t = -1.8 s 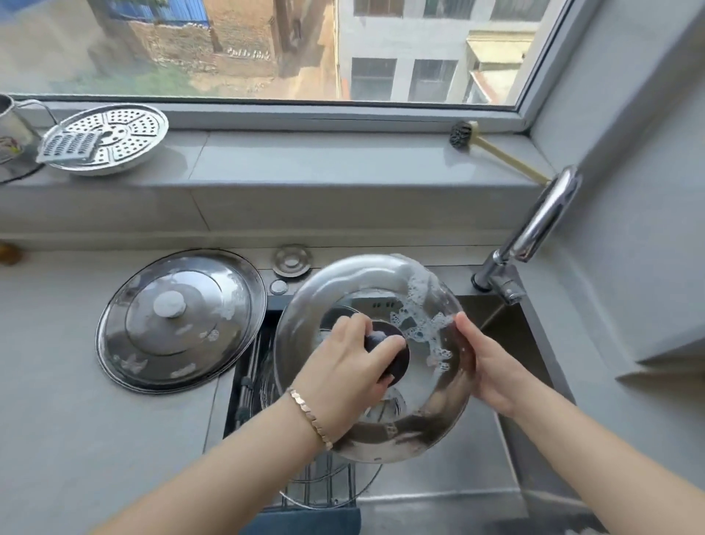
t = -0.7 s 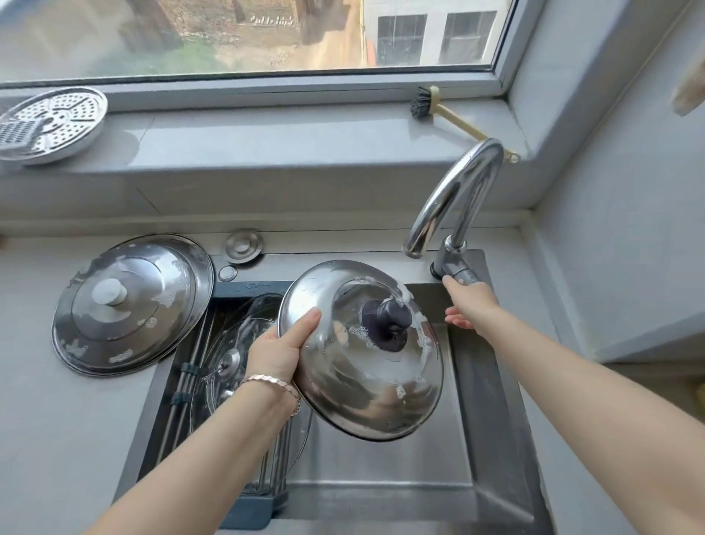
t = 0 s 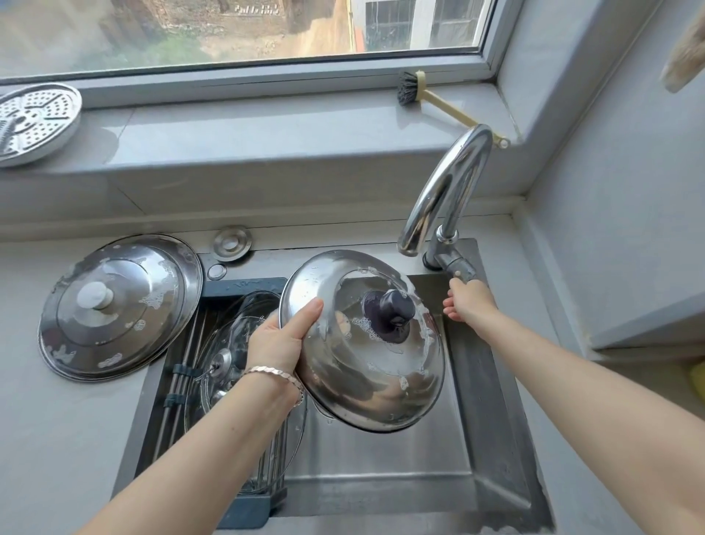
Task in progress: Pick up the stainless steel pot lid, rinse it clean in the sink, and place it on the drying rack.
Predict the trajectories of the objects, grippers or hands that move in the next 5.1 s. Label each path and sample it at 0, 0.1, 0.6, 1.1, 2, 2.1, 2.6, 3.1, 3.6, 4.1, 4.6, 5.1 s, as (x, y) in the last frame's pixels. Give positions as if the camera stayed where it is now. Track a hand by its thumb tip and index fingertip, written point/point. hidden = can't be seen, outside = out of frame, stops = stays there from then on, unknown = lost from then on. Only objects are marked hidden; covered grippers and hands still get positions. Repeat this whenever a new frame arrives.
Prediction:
steel pot lid with glass center and dark knob: (363, 340) (362, 341) (339, 329) (335, 346) (370, 385) (370, 388) (362, 396) (361, 369) (360, 332) (338, 340) (335, 359) (371, 403)
left hand: (324, 301)/(319, 305) (321, 300)/(317, 306) (294, 305)/(296, 327) (286, 318)/(284, 345) (321, 321)/(314, 378) (312, 315)/(313, 378) (324, 308)/(324, 375) (313, 289)/(317, 341) (268, 293)/(300, 314) (242, 305)/(262, 334) (242, 305)/(260, 345) (291, 329)/(317, 357)
right hand: (453, 283)/(445, 298) (453, 277)/(452, 294) (376, 315)/(415, 302) (364, 341)/(390, 303) (389, 277)/(388, 269) (368, 288)/(372, 266) (335, 297)/(350, 266) (330, 280)/(344, 253) (291, 329)/(282, 287) (412, 292)/(404, 295) (365, 290)/(369, 317) (399, 330)/(409, 344)

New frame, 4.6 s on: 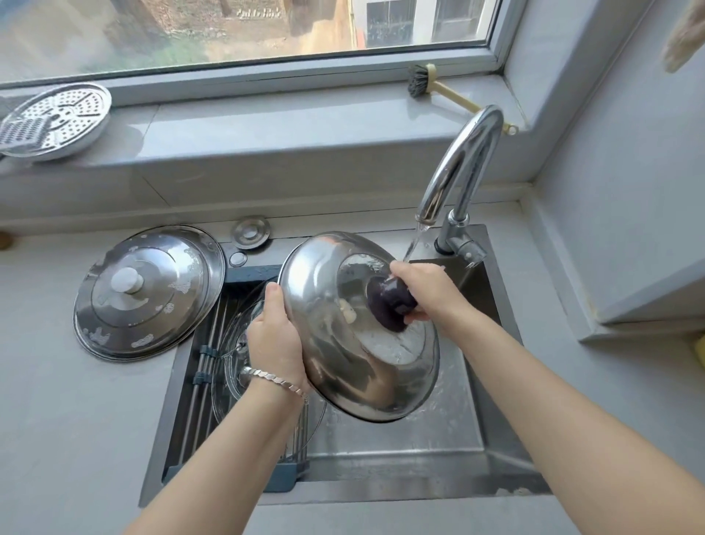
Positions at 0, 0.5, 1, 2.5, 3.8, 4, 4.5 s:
steel pot lid with glass center and dark knob: (360, 325) (393, 369) (454, 363) (421, 372) (415, 374) (402, 353) (400, 357)
left hand: (277, 275)/(293, 311) (317, 302)/(342, 328) (370, 314)/(392, 326) (325, 315)/(347, 361) (320, 297)/(330, 344) (300, 288)/(323, 329) (311, 285)/(309, 334)
right hand: (386, 265)/(390, 289) (418, 302)/(427, 316) (487, 320)/(451, 295) (363, 342)/(373, 286) (335, 318)/(361, 282) (319, 385)/(301, 327) (371, 310)/(383, 270)

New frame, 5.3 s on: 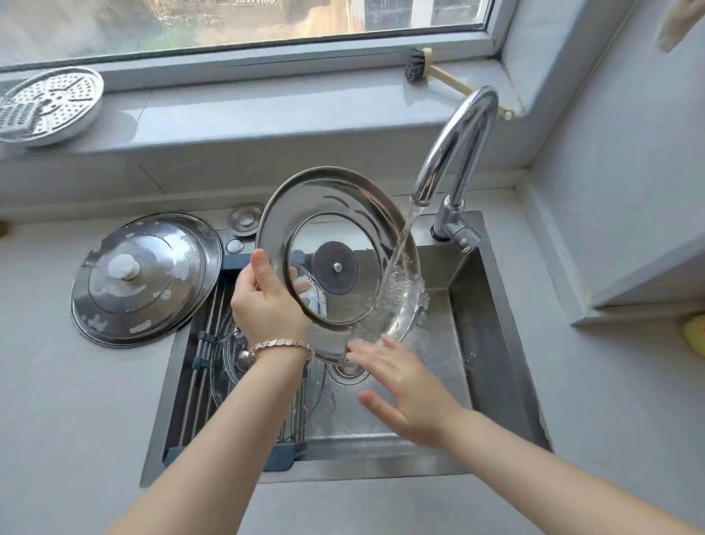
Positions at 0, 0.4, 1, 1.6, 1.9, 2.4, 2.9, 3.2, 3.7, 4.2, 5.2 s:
steel pot lid with glass center and dark knob: (339, 265) (384, 336) (425, 348) (387, 322) (393, 316) (413, 333) (295, 287) (343, 302) (390, 294) (356, 324) (360, 348)
left hand: (259, 246)/(285, 287) (357, 268)/(357, 242) (346, 367)/(352, 361) (340, 317)/(336, 316) (370, 291)/(370, 317) (314, 305)/(339, 340) (222, 245)/(249, 257) (322, 229)/(322, 252) (409, 251)/(389, 267) (372, 276)/(342, 294) (263, 377)/(272, 371)
right hand: (357, 381)/(344, 357) (417, 347)/(411, 348) (501, 311)/(482, 310) (416, 323)/(416, 298) (393, 357)/(410, 350) (482, 298)/(464, 307) (371, 254)/(351, 285) (388, 306)/(382, 329) (448, 262)/(449, 258) (409, 285)/(416, 261) (392, 346)/(387, 337)

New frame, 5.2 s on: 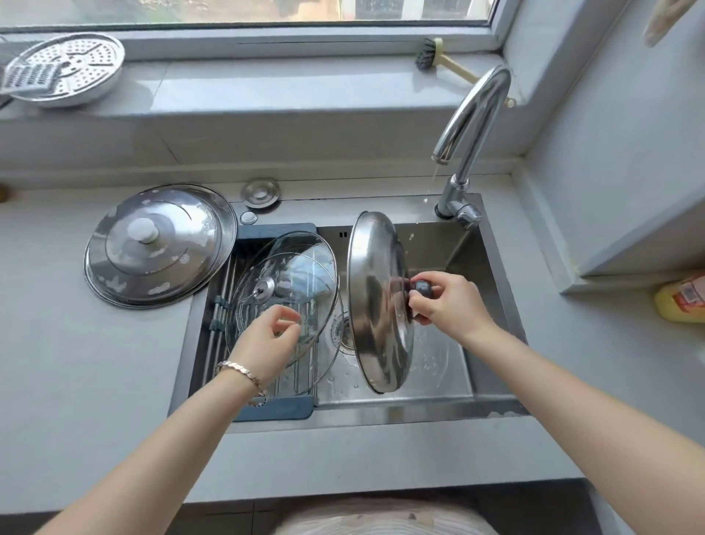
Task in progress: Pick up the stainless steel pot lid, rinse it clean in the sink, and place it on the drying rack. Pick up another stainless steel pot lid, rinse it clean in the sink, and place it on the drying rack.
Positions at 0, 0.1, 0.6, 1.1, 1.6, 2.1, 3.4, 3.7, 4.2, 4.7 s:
steel pot lid with glass center and dark knob: (381, 301) (371, 304) (277, 314) (266, 322) (269, 311) stops
steel pot lid with white knob: (161, 245) (161, 245) (161, 245) (161, 245) (161, 246) (251, 232) (396, 260) (390, 260) (388, 257) (399, 280)
chrome faucet handle: (469, 215) (469, 215) (469, 215) (469, 215) (469, 215) (469, 215) (470, 209) (472, 210) (473, 213) (480, 201)
left hand: (296, 322)/(304, 318) (279, 326)/(287, 320) (198, 335)/(203, 326) (183, 329)/(189, 322) (149, 230)/(152, 218) (237, 195)/(240, 172) (370, 218)/(366, 227) (367, 216)/(362, 226) (361, 212)/(352, 225) (390, 222)/(388, 232)
right hand: (412, 297)/(407, 290) (394, 293)/(393, 279) (240, 304)/(255, 293) (222, 324)/(248, 302) (246, 228)/(252, 236) (291, 204)/(289, 220) (457, 213)/(453, 228) (465, 218)/(456, 232) (466, 222)/(459, 240) (400, 222)/(394, 223)

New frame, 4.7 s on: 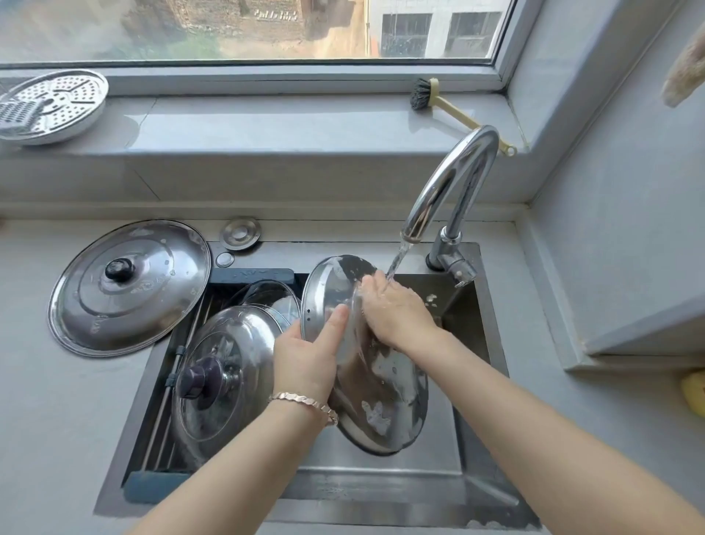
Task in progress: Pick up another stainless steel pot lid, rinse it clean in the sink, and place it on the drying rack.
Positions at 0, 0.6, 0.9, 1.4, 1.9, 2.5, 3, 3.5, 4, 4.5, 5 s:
steel pot lid with white knob: (366, 354) (374, 358) (371, 376) (379, 380) (369, 360) (327, 320) (318, 314) (316, 320) (374, 377) (372, 363) (428, 363)
left hand: (345, 300)/(342, 312) (333, 295)/(339, 319) (343, 314)/(337, 346) (371, 334)/(362, 341) (375, 343)/(368, 333) (277, 268)/(275, 302) (270, 271)/(274, 310) (259, 280)/(268, 315) (319, 302)/(326, 319) (343, 314)/(341, 325) (353, 357)/(342, 368)
right hand: (368, 289)/(366, 285) (333, 290)/(322, 259) (352, 279)/(358, 265) (340, 276)/(334, 280) (385, 245)/(370, 272) (320, 357)/(325, 304) (357, 314)/(380, 302) (343, 352)/(362, 298) (380, 256)/(359, 268) (380, 409)/(383, 352) (492, 355)/(484, 346)

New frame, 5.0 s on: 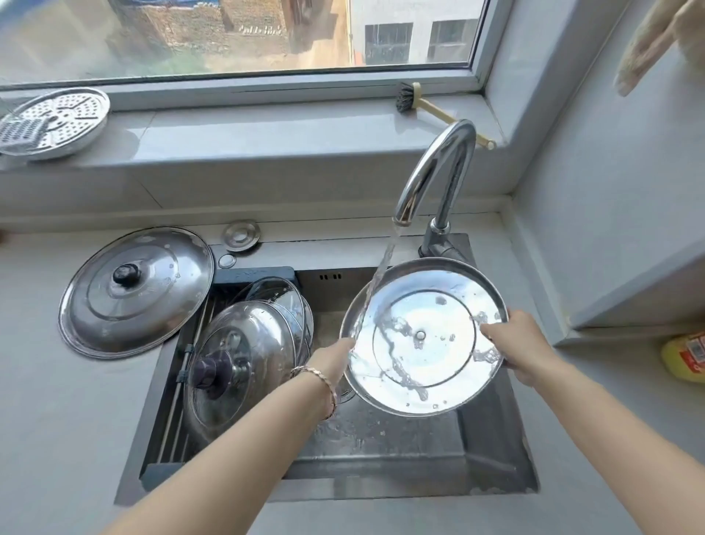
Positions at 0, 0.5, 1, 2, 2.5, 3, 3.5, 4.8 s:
steel pot lid with white knob: (424, 336) (369, 330) (405, 350) (358, 336) (334, 333) (385, 341) (398, 344) (383, 344)
left hand: (355, 338)/(345, 351) (282, 316)/(304, 352) (307, 327)/(325, 362) (292, 299)/(298, 315) (301, 283)/(294, 262) (303, 312)/(317, 312) (306, 299)/(323, 319) (294, 340)/(307, 342)
right hand: (483, 330)/(476, 323) (411, 328)/(437, 287) (362, 327)/(383, 275) (395, 341)/(400, 329) (386, 358)/(392, 346) (303, 332)/(309, 285) (319, 340)/(313, 288) (448, 317)/(442, 312)

